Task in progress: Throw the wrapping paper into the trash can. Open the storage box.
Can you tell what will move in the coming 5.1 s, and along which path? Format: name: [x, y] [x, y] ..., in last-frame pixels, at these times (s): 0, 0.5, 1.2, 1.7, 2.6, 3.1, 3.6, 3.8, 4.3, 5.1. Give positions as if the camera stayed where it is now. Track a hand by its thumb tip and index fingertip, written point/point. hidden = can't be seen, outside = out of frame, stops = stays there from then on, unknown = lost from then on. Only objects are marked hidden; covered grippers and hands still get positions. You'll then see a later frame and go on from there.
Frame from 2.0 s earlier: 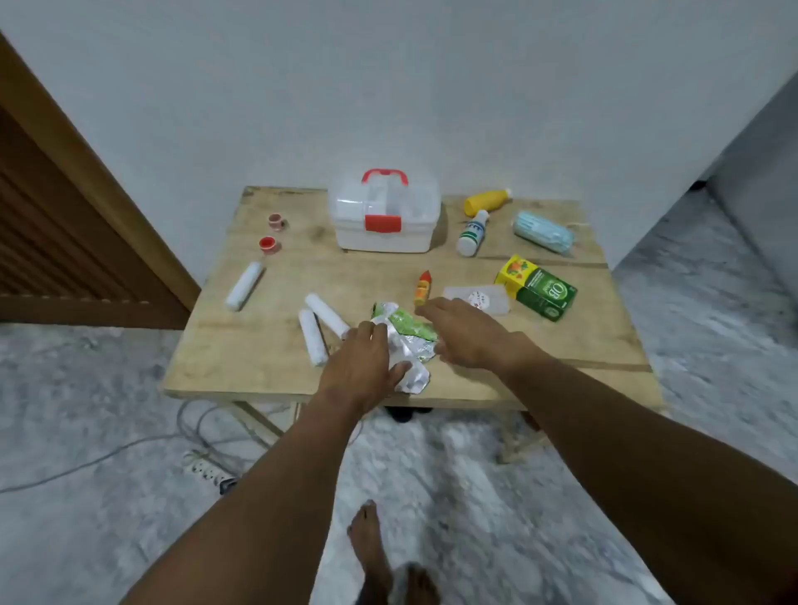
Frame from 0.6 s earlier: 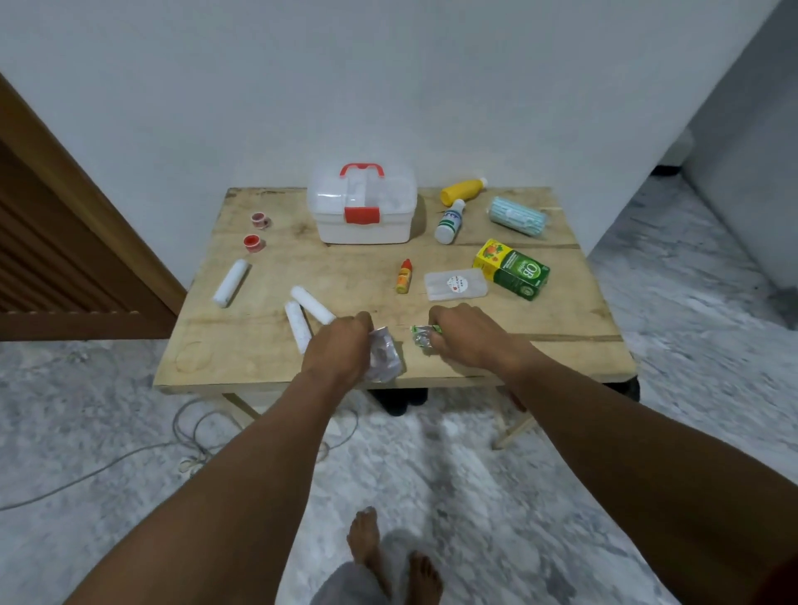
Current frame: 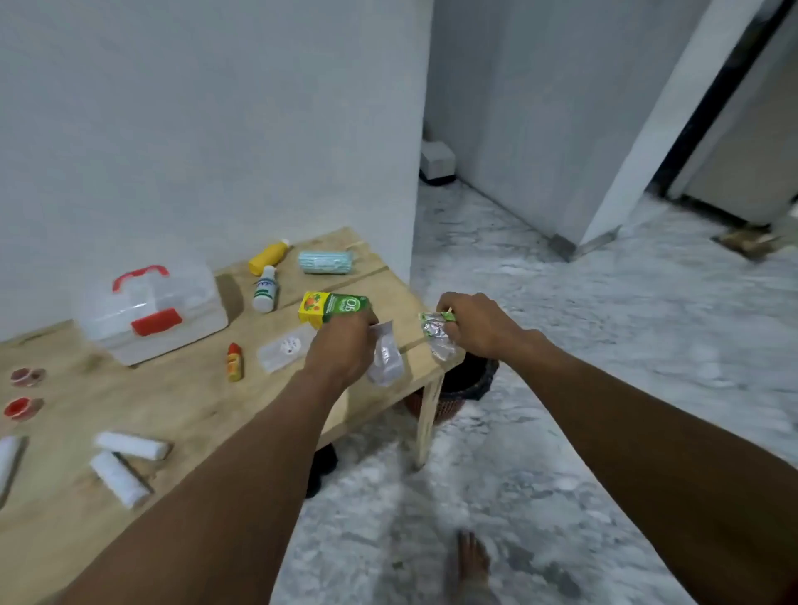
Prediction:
silver foil wrapper: [385, 354] [502, 292] [456, 343] [443, 382] [535, 288] hidden hidden hidden hidden hidden
green and silver wrapper: [438, 332] [525, 282] [469, 325] [451, 369] hidden hidden hidden hidden hidden hidden
clear storage box with red handle and latch: [152, 312] [152, 312] [152, 312] [152, 312] [152, 312] [152, 312] [152, 312] [152, 312] [152, 312] [202, 311]
left hand: [366, 335]/[374, 333] [487, 279]/[485, 281] [445, 331]/[443, 330] [435, 372]/[431, 367] [463, 232]/[444, 221] [405, 361]/[361, 349] [194, 348]/[149, 337] [133, 331]/[98, 319] [99, 308]/[86, 290] [107, 313]/[103, 298]
right hand: [447, 324]/[440, 315] [538, 277]/[527, 277] [479, 318]/[471, 320] [460, 365]/[448, 362] [480, 209]/[468, 199] [422, 308]/[401, 286] [229, 313]/[224, 295] [186, 312]/[185, 297] [152, 337]/[157, 348] [141, 317]/[158, 334]

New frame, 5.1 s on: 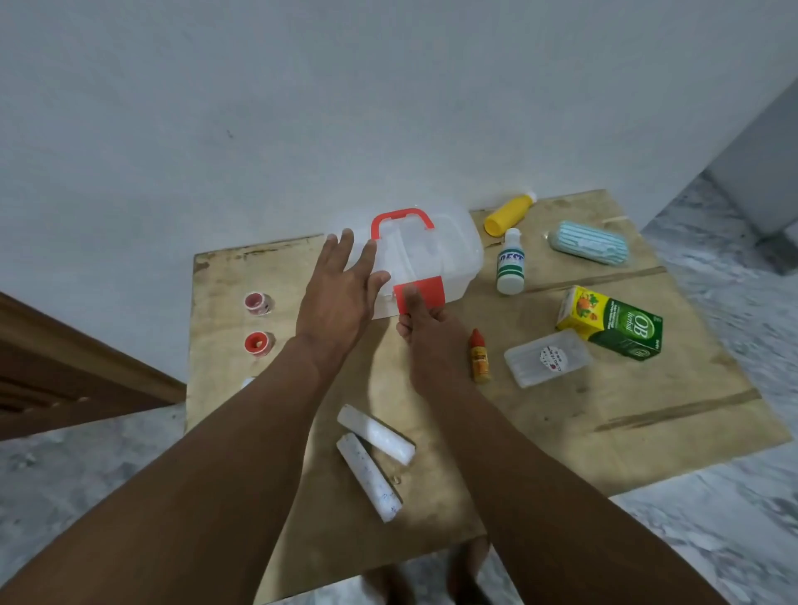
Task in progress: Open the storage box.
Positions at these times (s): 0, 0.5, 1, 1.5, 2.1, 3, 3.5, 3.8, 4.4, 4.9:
left hand: [380, 270]/[367, 242] [380, 273]/[365, 238] [378, 280]/[368, 249] [384, 275]/[335, 241] [386, 303]/[310, 251] [389, 279]/[332, 241] [385, 291]/[323, 259] [388, 287]/[324, 257] [388, 293]/[322, 259] [386, 295]/[315, 257]
right hand: [416, 284]/[411, 301] [429, 284]/[428, 293] [422, 267]/[464, 251] [430, 263]/[455, 223] [430, 274]/[448, 232] [427, 142]/[441, 163] [422, 78]/[455, 136] [435, 88]/[451, 131] [439, 92]/[455, 124] [458, 123]/[474, 130]

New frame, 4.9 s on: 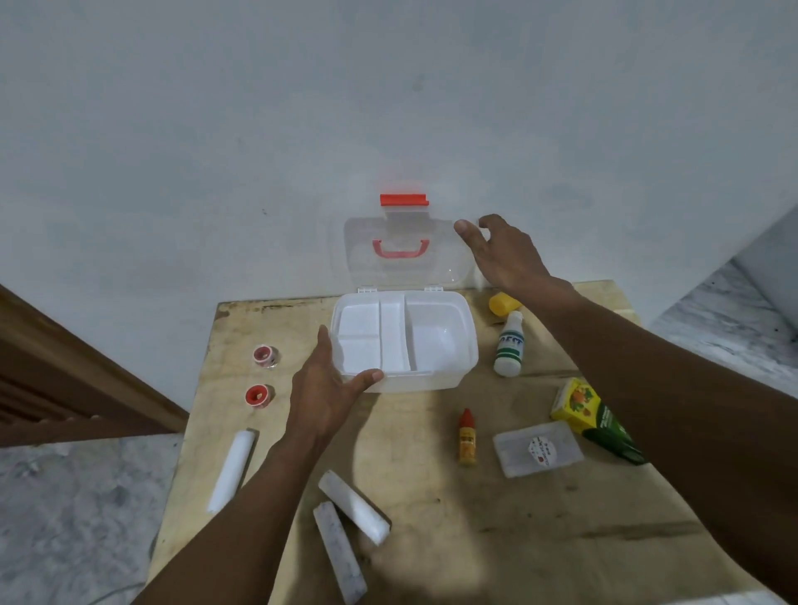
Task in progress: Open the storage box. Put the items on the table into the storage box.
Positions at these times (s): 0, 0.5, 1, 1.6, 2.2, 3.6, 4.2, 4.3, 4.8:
green and yellow medicine carton: [597, 422] [597, 422] [597, 422] [606, 417] [546, 321] [413, 332] stops
left hand: [380, 367]/[321, 322] [389, 375]/[344, 329] [405, 378]/[352, 321] [399, 374]/[346, 318] [401, 375]/[347, 316] stops
right hand: [461, 221]/[479, 223] [472, 334]/[490, 332] [545, 404]/[564, 377] [600, 435]/[615, 394] [547, 354]/[545, 299] [395, 359]/[412, 326] [430, 337]/[433, 303] [450, 321]/[453, 296] [576, 345]/[578, 331]

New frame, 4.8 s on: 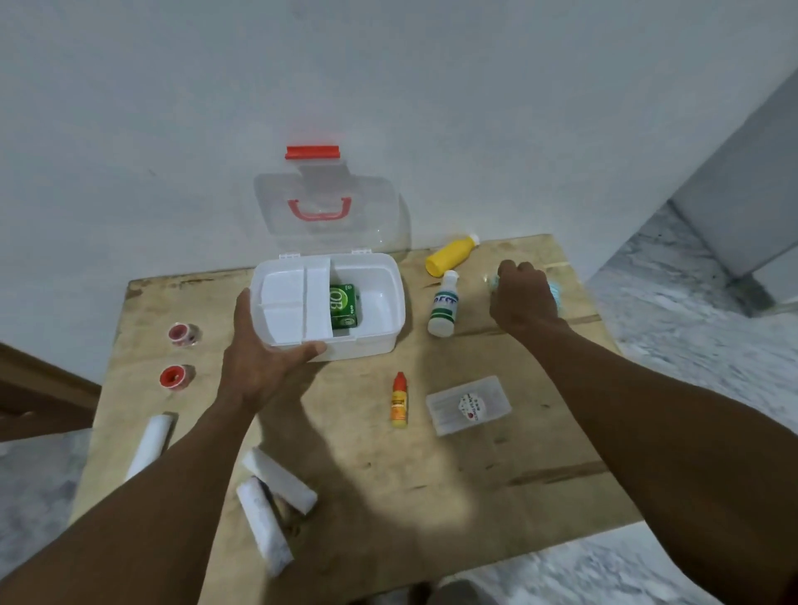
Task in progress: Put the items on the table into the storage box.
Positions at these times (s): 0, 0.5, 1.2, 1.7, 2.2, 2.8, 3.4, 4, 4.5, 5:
light blue face mask pack: [536, 292] [511, 286] [433, 247] [355, 299] [351, 314] hidden hidden [343, 325] stops
right hand: [505, 302]/[508, 288] [518, 296]/[523, 277] [430, 235]/[441, 238] [367, 301]/[360, 279] [358, 325]/[354, 296] [341, 332]/[349, 322] [332, 325]/[348, 310] [432, 272]/[439, 272] [438, 283]/[452, 272] [440, 283]/[453, 267]

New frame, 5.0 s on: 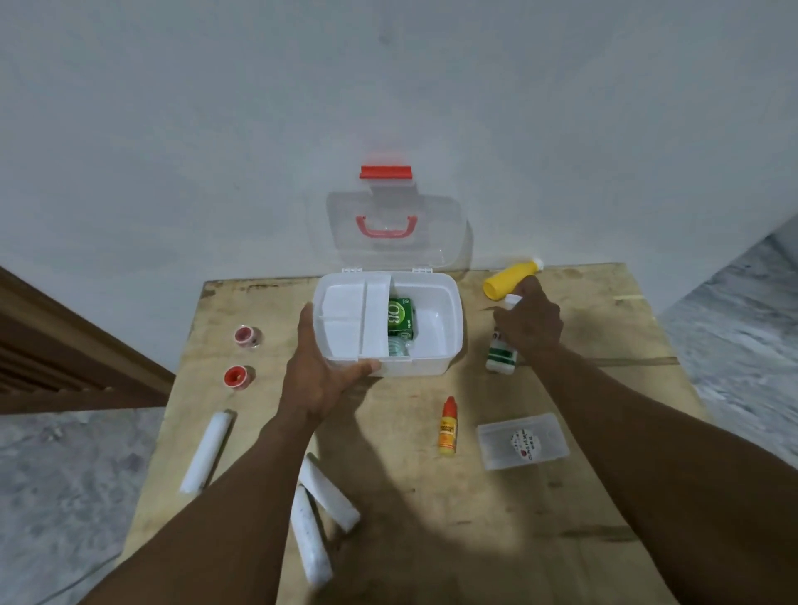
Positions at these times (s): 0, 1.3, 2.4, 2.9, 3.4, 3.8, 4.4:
white bottle with green label: [504, 341] [424, 282] [432, 299] stops
yellow bottle with white cap: [511, 279] [511, 279] [511, 279] [511, 279] [500, 275] [509, 272] [457, 269]
right hand: [501, 310]/[515, 294] [427, 278]/[443, 263] [431, 294]/[446, 273] [517, 261]/[534, 264] [510, 265]/[539, 266] [508, 266]/[542, 255] [465, 276]/[499, 231]

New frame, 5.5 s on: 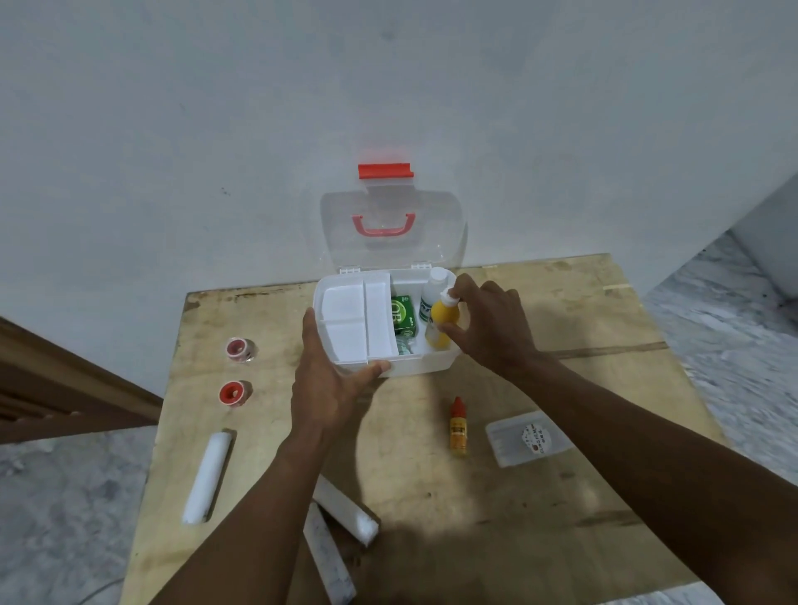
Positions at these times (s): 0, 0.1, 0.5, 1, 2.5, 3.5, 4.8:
small translucent case with round sticker: [530, 438] [530, 438] [530, 438] [530, 438] [458, 336] [412, 328] hidden
right hand: [440, 326]/[457, 296] [441, 322]/[452, 293] [443, 323]/[453, 294] [458, 323]/[472, 291] [477, 359]/[484, 318] [426, 336]/[429, 304] [403, 323]/[406, 315]

